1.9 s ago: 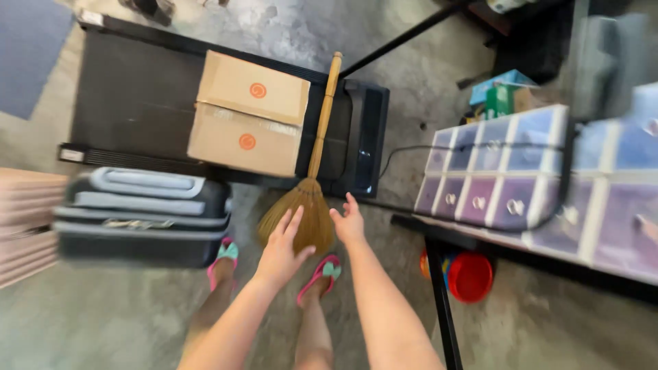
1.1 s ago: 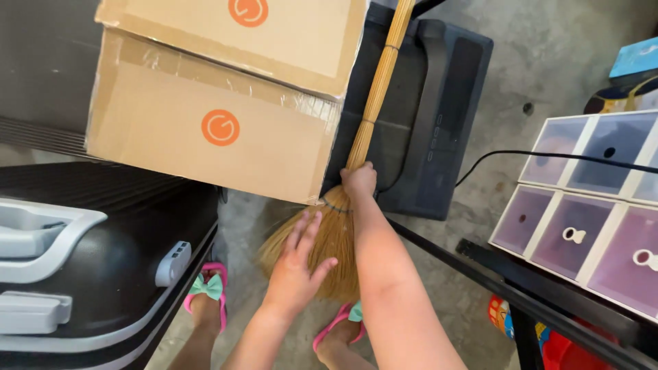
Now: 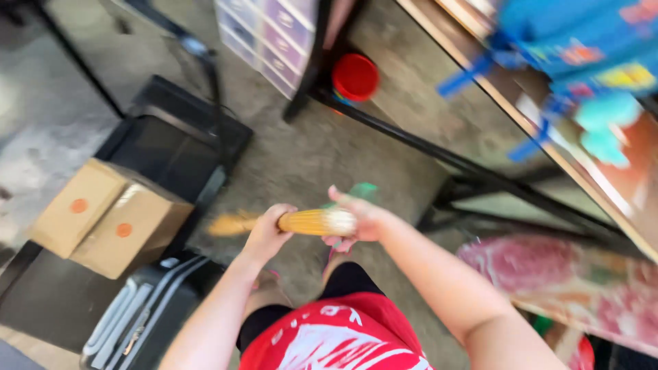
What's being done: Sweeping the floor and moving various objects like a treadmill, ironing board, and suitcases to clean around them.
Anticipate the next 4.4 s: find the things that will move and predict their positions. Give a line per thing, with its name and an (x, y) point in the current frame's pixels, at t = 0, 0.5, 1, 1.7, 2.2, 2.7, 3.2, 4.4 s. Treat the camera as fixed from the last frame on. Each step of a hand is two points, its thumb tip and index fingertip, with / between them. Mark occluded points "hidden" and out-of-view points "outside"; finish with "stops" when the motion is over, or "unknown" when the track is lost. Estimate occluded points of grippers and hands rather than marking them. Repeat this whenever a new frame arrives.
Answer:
straw broom: (269, 222) (391, 191) (462, 192) (430, 190) (418, 154) (390, 195) (369, 180) (377, 181)
left hand: (294, 231)/(293, 211) (394, 247)/(406, 221) (406, 253)/(406, 227) (380, 248)/(376, 223) (371, 255)/(363, 229) (366, 264)/(356, 239) (364, 256)/(352, 231) (324, 216)/(314, 199)
right hand: (331, 193)/(319, 225) (449, 299)/(441, 279) (441, 232)/(446, 229) (419, 220)/(424, 219) (442, 220)/(445, 198) (430, 255)/(424, 230) (389, 236)/(386, 210) (398, 288)/(406, 265)

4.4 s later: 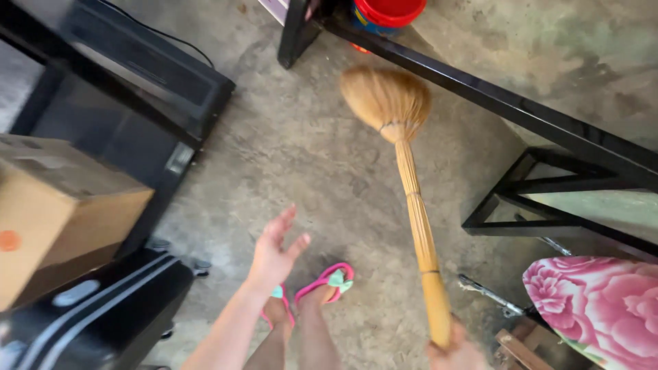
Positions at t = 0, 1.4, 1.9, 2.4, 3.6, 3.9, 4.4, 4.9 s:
straw broom: (407, 170) hidden hidden (436, 125) (350, 121) (373, 153) (323, 140) (417, 132)
blue tub with red lid: (385, 12) (379, 29) (383, 27) (379, 71) (236, 265) (236, 285) (232, 293) (224, 298)
left hand: (306, 239)/(290, 207) outside (347, 17)/(351, 20) (318, 56)/(327, 65) (225, 316)/(221, 305) (227, 337)/(221, 328) (224, 347)/(216, 336) (216, 346)/(211, 335)

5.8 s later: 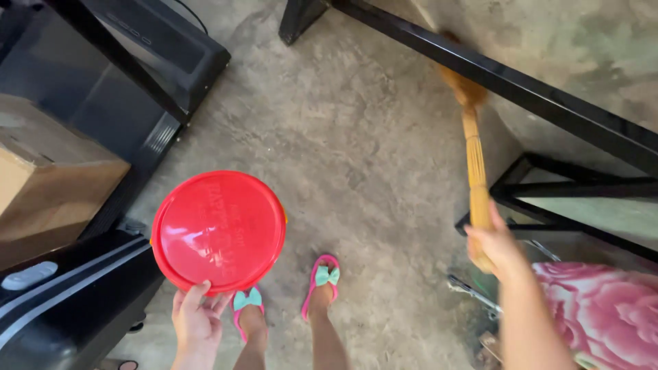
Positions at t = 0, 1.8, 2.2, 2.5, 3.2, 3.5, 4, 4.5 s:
straw broom: (472, 134) hidden (402, 209) (357, 237) (347, 250) (422, 263) (374, 319) (333, 221)
blue tub with red lid: (219, 232) (325, 74) (332, 61) stops
left hand: (205, 279)/(198, 268) (314, 83)/(307, 83) (299, 190)/(282, 174) (269, 308)/(248, 264) outside outside outside outside

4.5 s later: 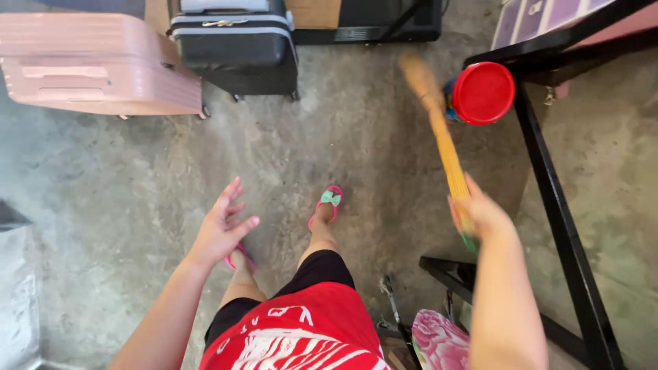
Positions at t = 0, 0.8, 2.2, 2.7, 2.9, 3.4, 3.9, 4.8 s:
straw broom: (439, 125) (343, 218) (418, 254) (327, 243) (240, 216) (137, 239) (209, 249) (123, 256)
left hand: (257, 221)/(235, 178) (185, 260)/(170, 215) (239, 275)/(219, 233) (149, 294)/(116, 258) (97, 315)/(63, 281) (7, 339)/outside (42, 307)/(16, 272) outside
right hand: (450, 199)/(461, 173) (366, 310)/(379, 273) (445, 368)/(454, 331) (306, 242)/(308, 246) (222, 229)/(227, 229) (137, 296)/(161, 264) (239, 363)/(263, 324) (108, 262)/(111, 264)

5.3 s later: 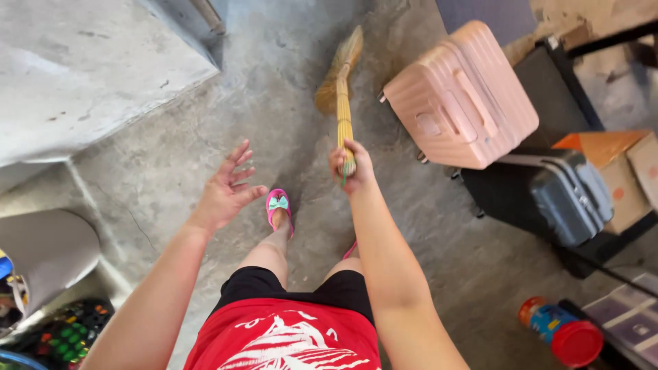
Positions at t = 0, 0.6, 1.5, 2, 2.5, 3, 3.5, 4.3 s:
straw broom: (342, 95) (302, 228) outside outside outside outside outside outside
left hand: (265, 193)/(244, 144) (307, 197)/(260, 173) (286, 114)/(237, 88) outside outside outside outside outside
right hand: (346, 142)/(342, 151) (363, 246)/(359, 256) outside outside outside outside outside outside

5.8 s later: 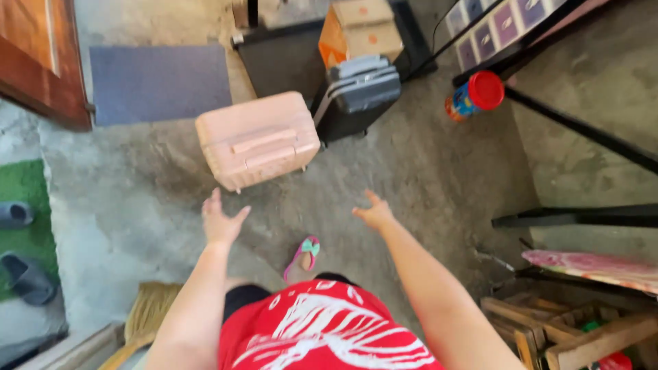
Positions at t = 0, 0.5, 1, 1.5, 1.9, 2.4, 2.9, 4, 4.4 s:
black suitcase with gray trim: (357, 98) (357, 98) (357, 98) (368, 89) (411, 115) (483, 150) (531, 164) (563, 142) (563, 142)
pink suitcase: (257, 141) (257, 136) (232, 156) (232, 156) (232, 156) hidden hidden hidden hidden
left hand: (246, 212)/(212, 192) (308, 151)/(283, 123) (361, 100)/(354, 72) (368, 100)/(367, 72) (405, 124)/(414, 97) (473, 147)/(489, 131) (505, 144)/(512, 122) (476, 95)/(461, 95) (481, 86)/(475, 86)
right hand: (351, 213)/(365, 190) (373, 145)/(388, 124) (383, 95)/(392, 73) (382, 103)/(385, 85) (424, 128)/(430, 113) (486, 150)/(498, 150) (520, 161)/(540, 173) (504, 116)/(502, 122) (496, 94)/(493, 95)

